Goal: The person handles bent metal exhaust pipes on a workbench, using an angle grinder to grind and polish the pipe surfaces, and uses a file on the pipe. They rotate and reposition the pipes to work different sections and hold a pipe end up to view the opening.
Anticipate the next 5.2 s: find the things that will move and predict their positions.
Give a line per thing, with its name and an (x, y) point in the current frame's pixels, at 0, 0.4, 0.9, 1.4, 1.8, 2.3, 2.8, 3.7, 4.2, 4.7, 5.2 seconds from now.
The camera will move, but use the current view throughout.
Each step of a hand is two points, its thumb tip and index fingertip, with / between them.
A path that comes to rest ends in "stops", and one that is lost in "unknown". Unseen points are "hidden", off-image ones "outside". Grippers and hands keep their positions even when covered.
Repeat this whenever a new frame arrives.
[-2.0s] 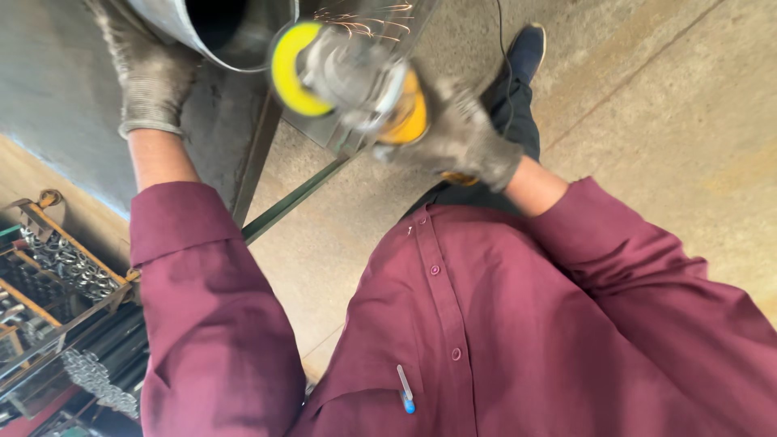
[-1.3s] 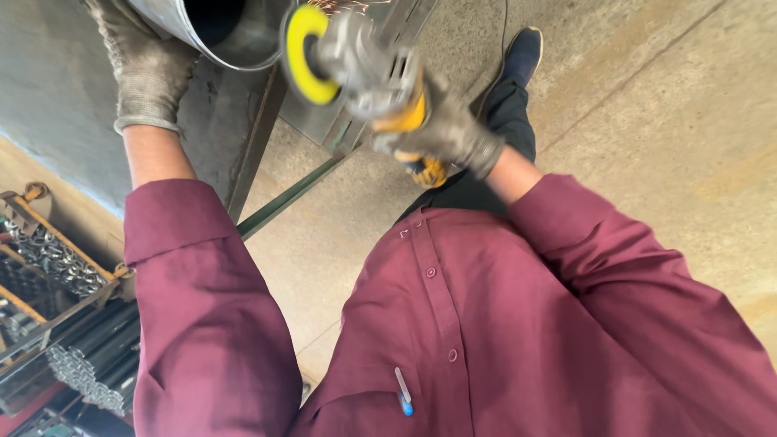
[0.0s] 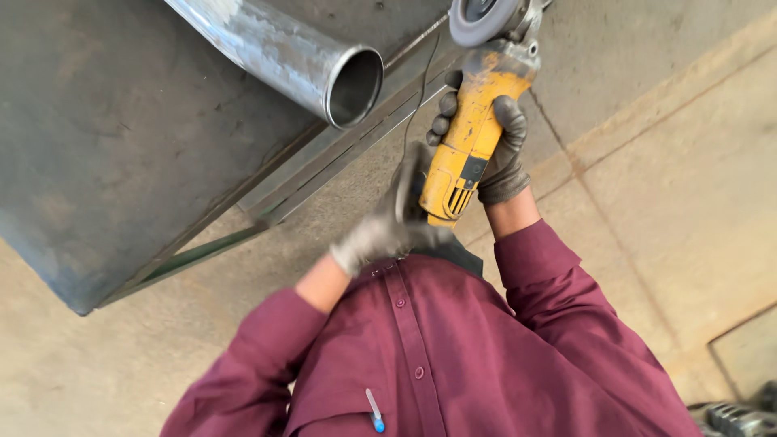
yellow angle grinder: (482, 112) outside outside hidden hidden hidden hidden hidden hidden hidden hidden
bent steel exhaust pipe: (249, 34) (249, 34) (249, 34) (249, 34) (259, 24) (239, 39) (262, 81) (267, 93) (270, 100) (259, 84) (228, 58)
red-handled deburring tool: hidden hidden outside outside (428, 34) (419, 135) (388, 122) (385, 131) (354, 162) (383, 123) (360, 91)
left hand: (447, 228)/(416, 152) (510, 124)/(477, 52) (305, 211)/(277, 189) (376, 133)/(335, 37) (370, 98)/(389, 26) (339, 161)/(372, 87) (337, 119)/(363, 94) unknown
right hand: (503, 103)/(452, 79) (462, 15)/outside outside outside (409, 15)/outside (415, 142)/(413, 120) (393, 141)/(392, 111) (382, 145)/(391, 138) (349, 154)/(349, 175) (383, 99)/(367, 127) (360, 113)/(375, 119)

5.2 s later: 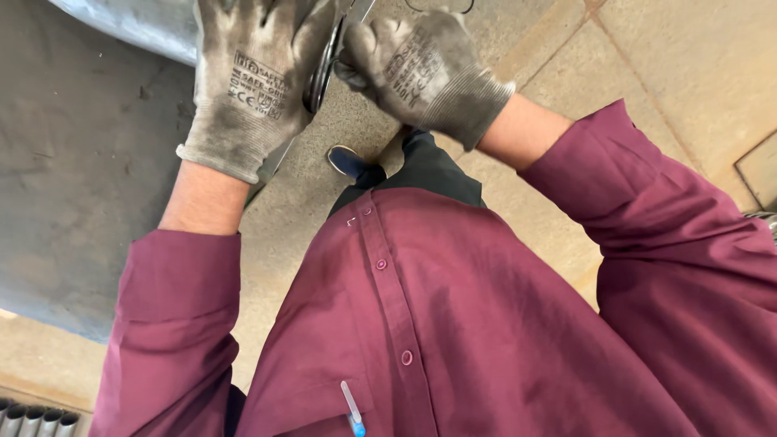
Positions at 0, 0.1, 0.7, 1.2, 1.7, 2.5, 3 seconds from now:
bent steel exhaust pipe: (140, 22) (148, 29) (150, 42) (158, 44) (189, 70) (316, 76) (314, 79)
red-handled deburring tool: (350, 67) (356, 54) (361, 49) (358, 56) (352, 52) (368, 61) (376, 66)
left hand: (291, 64)/(315, 8) (295, 61)/(317, 8) (301, 74)/(321, 27) (286, 70)/(310, 8) (290, 81)/(308, 29) (293, 76)/(293, 61) (280, 82)/(291, 64)
right hand: (348, 79)/(368, 79) (355, 50)/(378, 27) (366, 41)/(363, 58) (363, 70)/(363, 40) (365, 56)/(344, 48) unknown

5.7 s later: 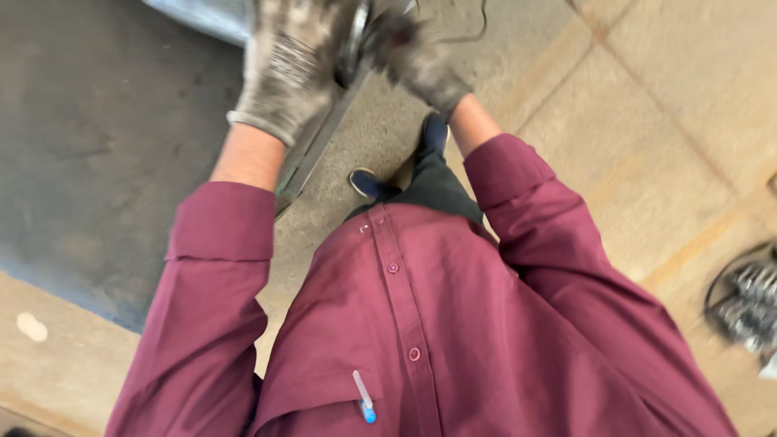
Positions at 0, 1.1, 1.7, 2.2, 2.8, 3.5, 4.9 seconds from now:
bent steel exhaust pipe: (206, 15) outside (40, 174) outside outside hidden hidden
red-handled deburring tool: (395, 39) outside stops
left hand: (330, 59)/outside (266, 147)/(206, 108) (238, 360)/(210, 359) (202, 291)/(163, 292) (13, 224)/outside (229, 162)/(209, 149) unknown
right hand: (377, 36)/(373, 31) outside (129, 122)/(105, 87) (18, 131)/(13, 114) (155, 121)/(142, 109) outside outside

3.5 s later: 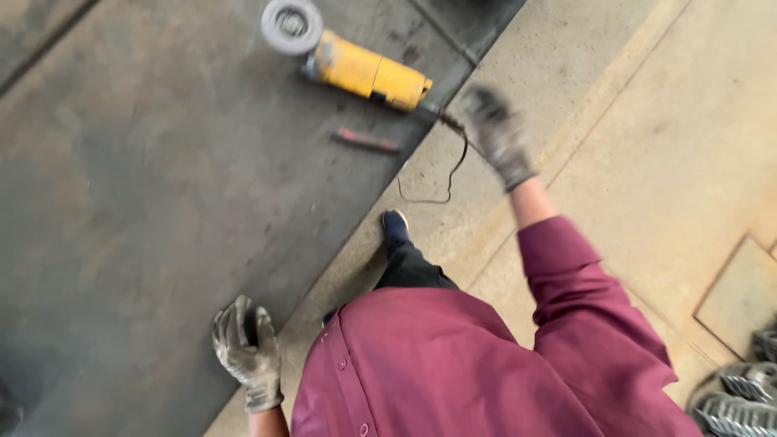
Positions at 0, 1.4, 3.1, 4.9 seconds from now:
red-handled deburring tool: (367, 142) (367, 142) hidden (354, 260)
bent steel exhaust pipe: hidden outside (219, 233) (309, 278)
left hand: (259, 312)/(243, 300) outside (338, 271)/(324, 220) (299, 286)/(305, 262)
right hand: (465, 100)/(469, 88) outside unknown

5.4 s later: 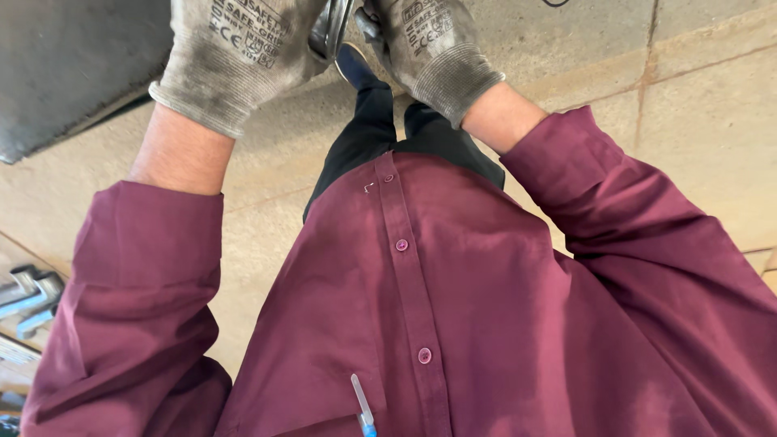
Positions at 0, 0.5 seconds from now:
red-handled deburring tool: (370, 24) (363, 54)
left hand: (308, 21)/(293, 6) (311, 36)/(291, 12)
right hand: (375, 28)/(379, 7) (368, 77)/(377, 56)

